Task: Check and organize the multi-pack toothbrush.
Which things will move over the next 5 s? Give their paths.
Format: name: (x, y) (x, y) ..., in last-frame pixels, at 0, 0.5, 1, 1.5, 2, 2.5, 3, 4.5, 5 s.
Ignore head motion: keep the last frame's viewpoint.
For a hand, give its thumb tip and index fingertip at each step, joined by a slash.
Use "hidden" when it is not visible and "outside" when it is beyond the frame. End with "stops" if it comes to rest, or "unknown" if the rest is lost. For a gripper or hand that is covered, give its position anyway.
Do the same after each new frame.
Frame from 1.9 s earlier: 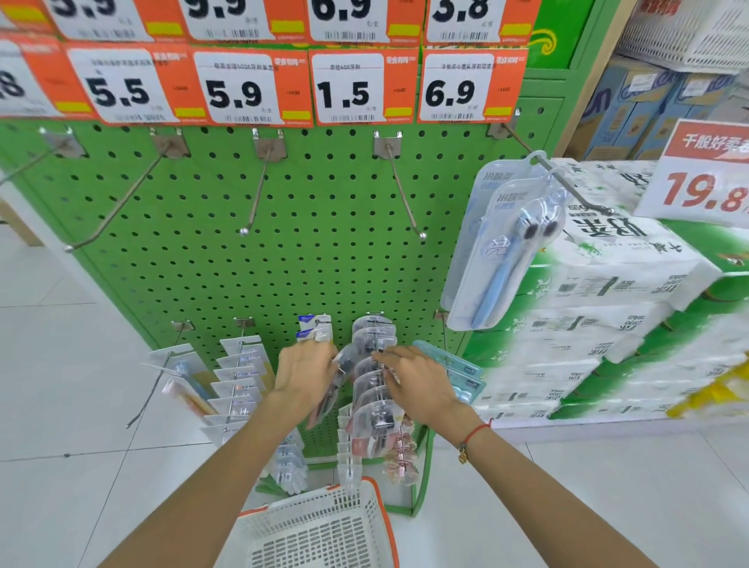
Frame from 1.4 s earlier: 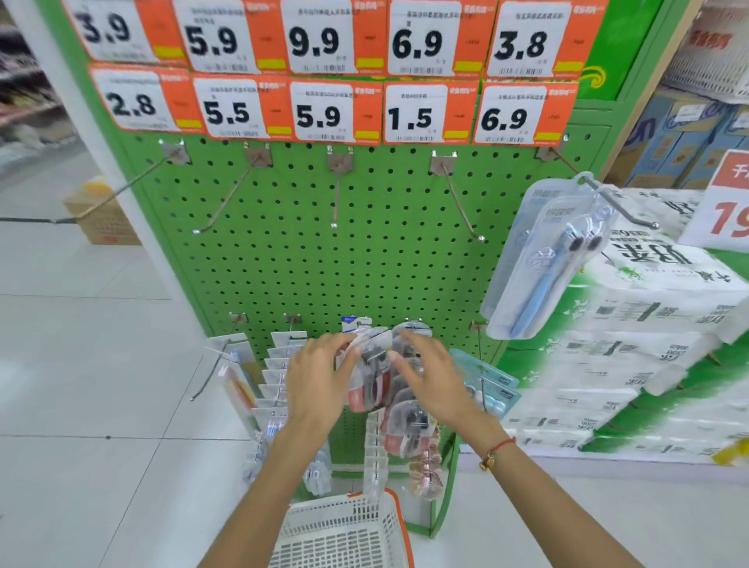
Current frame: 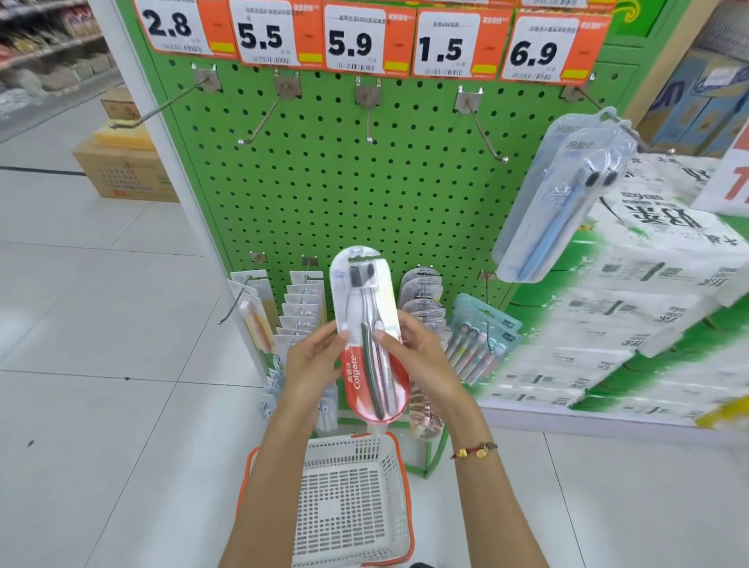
Colgate twin pack, green and pink toothbrushes: (369, 335) (358, 319) (371, 293) (357, 270) (378, 273) (388, 300) (359, 285) (403, 294) (387, 250)
left hand: (349, 332)/(349, 317) (339, 318)/(330, 304) (356, 304)/(367, 293) (354, 278)/(372, 280) (363, 275)/(375, 262) (373, 299)/(386, 288) (348, 292)/(358, 281) (361, 247)/(371, 238) (359, 232)/(360, 226)
right hand: (376, 332)/(373, 315) (385, 360)/(381, 328) (390, 339)/(390, 304) (360, 342)/(357, 295) (378, 271)/(415, 227) (420, 251)/(412, 249) (367, 300)/(377, 259) (427, 339)/(418, 321) (407, 335)/(421, 286)

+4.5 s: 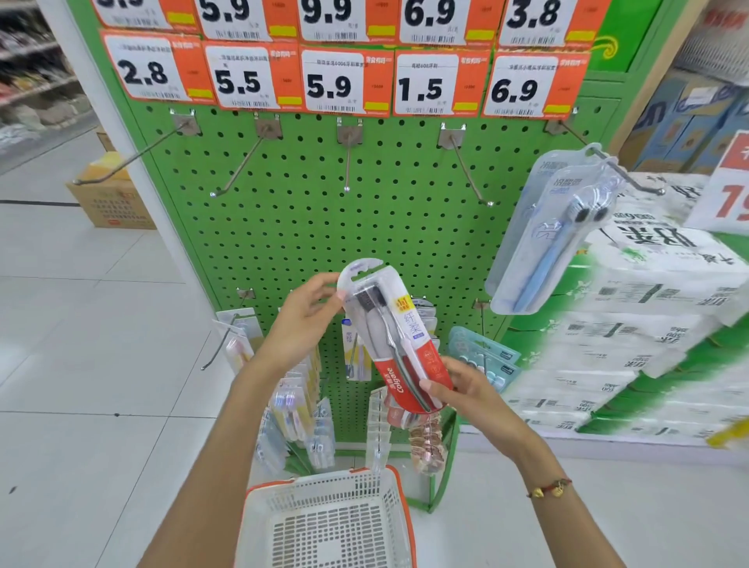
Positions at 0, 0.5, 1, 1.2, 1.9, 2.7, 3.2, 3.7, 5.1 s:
Colgate twin pack, green and pink toothbrushes: (393, 336) (375, 290) (397, 322) (395, 332) (408, 333) hidden hidden hidden hidden
Colgate twin pack, navy and white toothbrushes: hidden hidden hidden hidden hidden (412, 322) (405, 322) (396, 329) (380, 362)
left hand: (346, 289)/(357, 280) (345, 274)/(346, 265) (382, 304)/(383, 298) (382, 308)/(382, 301) (401, 321)/(406, 311) (405, 316)/(406, 307) (390, 312)/(397, 302) (379, 327)/(386, 323) (351, 366)/(354, 351)
right hand: (420, 383)/(411, 362) (401, 373)/(414, 320) (402, 373)/(410, 327) (403, 373)/(409, 328) (404, 371)/(413, 324) (402, 346)/(421, 318) (402, 348)/(420, 317) (400, 347)/(419, 318) (413, 311)/(412, 299)

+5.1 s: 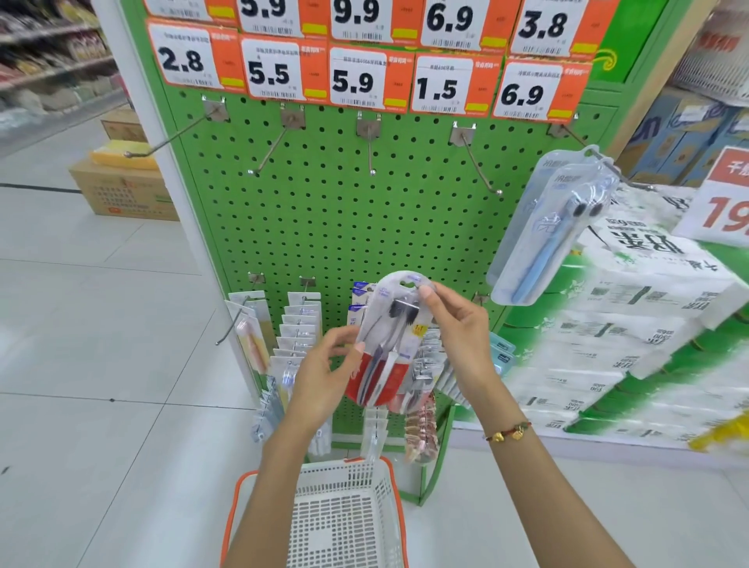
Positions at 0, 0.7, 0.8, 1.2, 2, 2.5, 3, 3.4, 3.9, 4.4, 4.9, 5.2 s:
Colgate twin pack, navy and white toothbrushes: (389, 340) (382, 374) (381, 375) (378, 353) (330, 329) (332, 334) (371, 340) (374, 329) (392, 363) (390, 383) (387, 379) (381, 363)
left hand: (361, 343)/(364, 331) (364, 351)/(371, 349) (366, 358)/(372, 349) (356, 345)/(355, 333) (308, 329)/(298, 321) (310, 333)/(298, 326) (353, 341)/(346, 330) (375, 318)/(382, 313) (376, 345)/(390, 335) (372, 362)/(382, 352) (371, 358)/(380, 344) (360, 347)/(366, 335)
right hand: (421, 293)/(421, 281) (386, 311)/(405, 290) (393, 310)/(409, 287) (387, 315)/(393, 302) (362, 361)/(354, 331) (367, 393)/(359, 344) (391, 347)/(385, 333) (376, 357)/(377, 337) (389, 331)/(419, 298) (410, 307)/(411, 299) (405, 313)/(412, 299) (382, 336)/(394, 296)

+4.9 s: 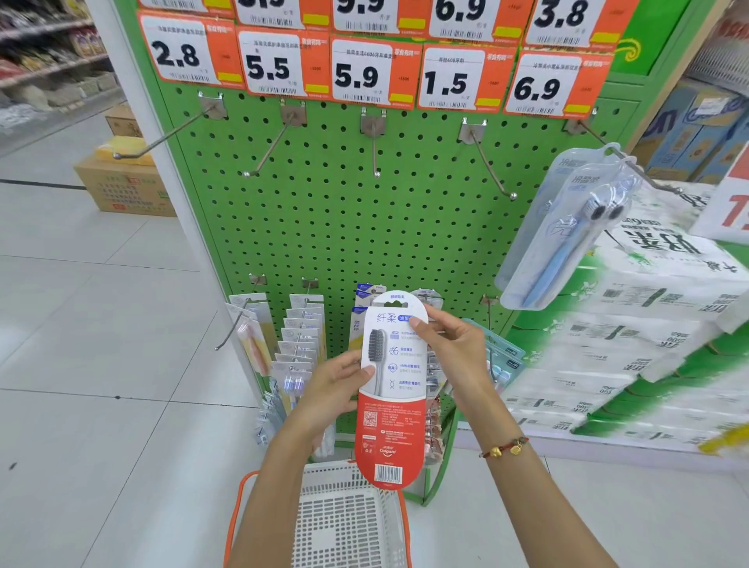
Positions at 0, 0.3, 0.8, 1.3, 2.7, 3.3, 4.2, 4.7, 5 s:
Colgate twin pack, navy and white toothbrushes: (392, 389) (385, 371) (341, 341) (378, 344) (405, 282) (399, 314) (396, 321) stops
left hand: (375, 367)/(384, 352) (364, 355)/(370, 342) (327, 343)/(325, 331) (325, 308)/(337, 313) (392, 267)/(391, 259) (389, 290)/(387, 287) (387, 293)/(385, 292) (387, 298)/(383, 301) (391, 300)/(392, 301)
right hand: (411, 319)/(418, 305) (386, 343)/(399, 301) (349, 405)/(370, 333) (396, 368)/(372, 365) (436, 318)/(428, 311) stops

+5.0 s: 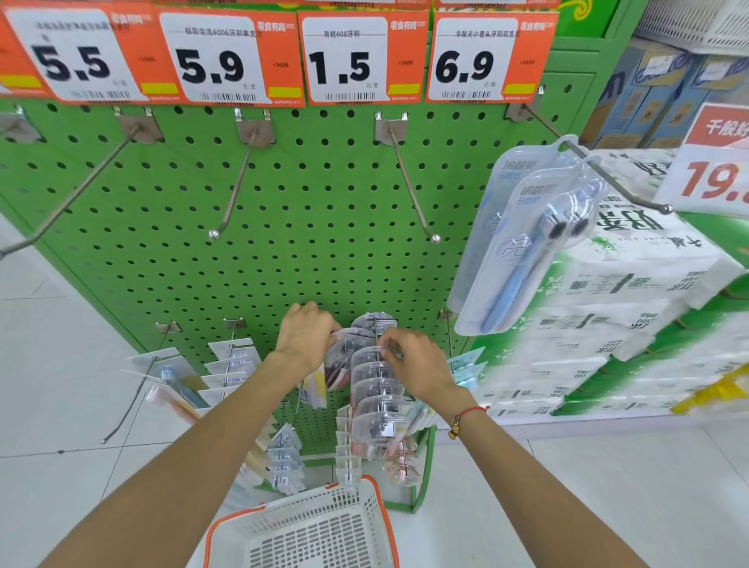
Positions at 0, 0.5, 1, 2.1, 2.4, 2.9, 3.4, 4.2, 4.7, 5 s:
Colgate twin pack, navy and white toothbrushes: (346, 356) (345, 355) (365, 346) hidden hidden hidden hidden hidden hidden hidden
Colgate twin pack, navy and white toothbrushes: (374, 321) (374, 321) (374, 321) (375, 325) (371, 328) (350, 349) (334, 371) (322, 387) (332, 454) (334, 459)
left hand: (334, 331)/(337, 331) (342, 329)/(348, 317) (355, 338)/(354, 338) (349, 321)/(354, 324) (341, 325)/(352, 319) (333, 327)/(342, 327) (326, 344)/(332, 340) (273, 349)/(283, 338) (297, 468)/(309, 458) (298, 471)/(312, 458)
right hand: (385, 348)/(378, 344) (377, 347)/(379, 340) (376, 347)/(380, 333) (379, 345)/(376, 319) (381, 348)/(377, 320) (381, 350)/(379, 319) (380, 368)/(381, 331) (310, 397)/(331, 344) (338, 387)/(341, 382) (347, 383)/(357, 375)

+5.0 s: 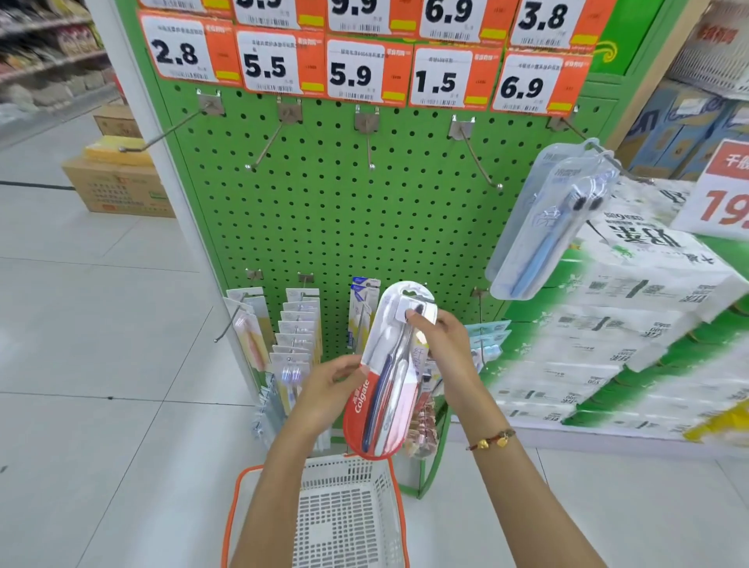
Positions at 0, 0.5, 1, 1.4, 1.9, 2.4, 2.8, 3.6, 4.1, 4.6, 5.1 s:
Colgate twin pack, navy and white toothbrushes: (390, 370) (390, 358) (371, 336) (331, 310) (344, 301) (330, 296) (354, 325) (372, 340) (368, 339) (343, 312) (385, 330)
left hand: (368, 366)/(377, 360) (369, 361)/(367, 342) (351, 345)/(353, 329) (318, 328)/(321, 318) (328, 318)/(324, 313) (328, 301)/(349, 300) (328, 325)/(348, 314) (352, 339)/(356, 318) (352, 342)/(351, 320) (344, 331)/(333, 316) (328, 302)/(320, 291)
right hand: (409, 308)/(413, 309) (382, 327)/(400, 292) (391, 333)/(392, 306) (375, 351)/(370, 319) (389, 347)/(383, 316) (366, 365)/(356, 321) (357, 349)/(362, 311) (386, 296)/(393, 283) (386, 322)/(394, 299) (351, 370)/(375, 312) (388, 354)/(380, 334)

